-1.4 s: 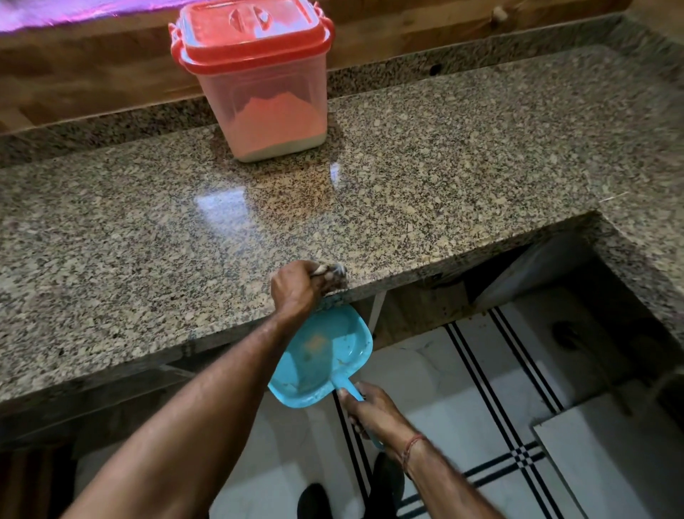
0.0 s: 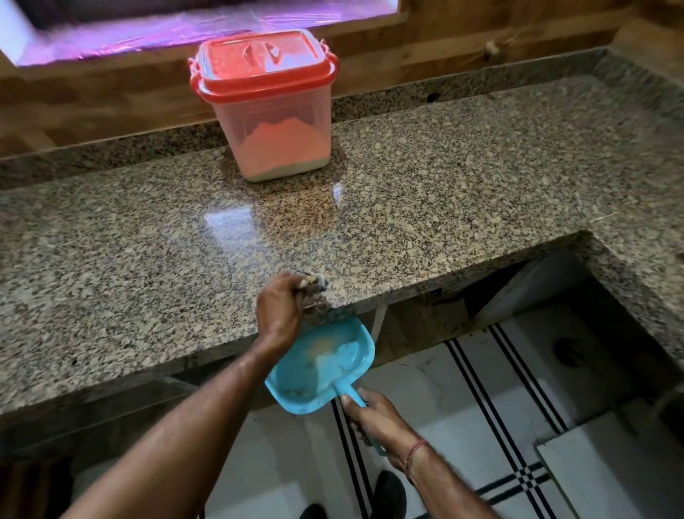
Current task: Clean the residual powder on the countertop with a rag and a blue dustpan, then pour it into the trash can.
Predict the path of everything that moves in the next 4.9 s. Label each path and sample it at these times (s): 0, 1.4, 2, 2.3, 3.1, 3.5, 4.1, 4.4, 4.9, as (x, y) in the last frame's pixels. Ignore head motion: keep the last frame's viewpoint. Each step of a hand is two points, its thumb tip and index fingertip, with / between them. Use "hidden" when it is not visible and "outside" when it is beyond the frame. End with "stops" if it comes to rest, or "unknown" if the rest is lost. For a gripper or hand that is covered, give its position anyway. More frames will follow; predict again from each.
blue dustpan: (322, 365) (311, 402) outside outside outside outside outside outside outside
grey patterned rag: (312, 286) (324, 345) outside outside outside outside outside outside outside
left hand: (301, 290)/(304, 283) (323, 350)/(319, 351) outside outside outside outside outside outside outside
right hand: (343, 395)/(341, 404) (329, 427)/(335, 441) outside outside outside outside outside outside outside

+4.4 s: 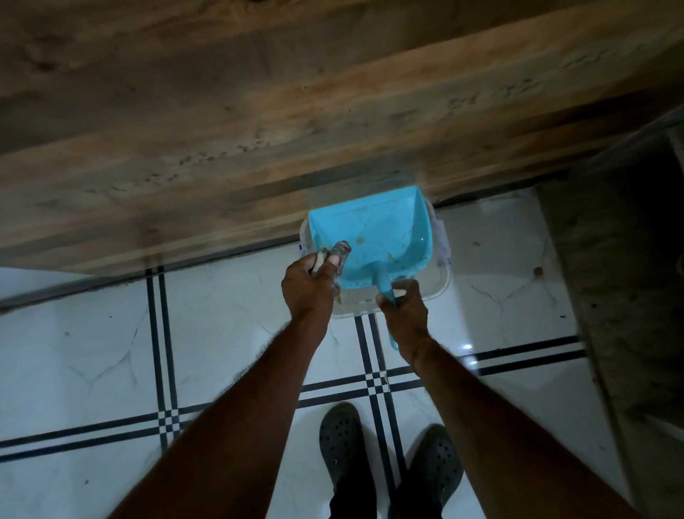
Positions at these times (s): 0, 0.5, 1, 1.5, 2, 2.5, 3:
blue dustpan: (372, 240) (371, 239) (417, 236) (417, 236) (417, 236) hidden hidden
grey patterned rag: (335, 256) (333, 257) (501, 321) hidden hidden hidden hidden
left hand: (334, 254)/(332, 262) (335, 255)/(333, 258) (491, 230)/(523, 265) unknown
right hand: (378, 298)/(389, 291) (373, 293)/(396, 280) (592, 268)/(481, 288) unknown

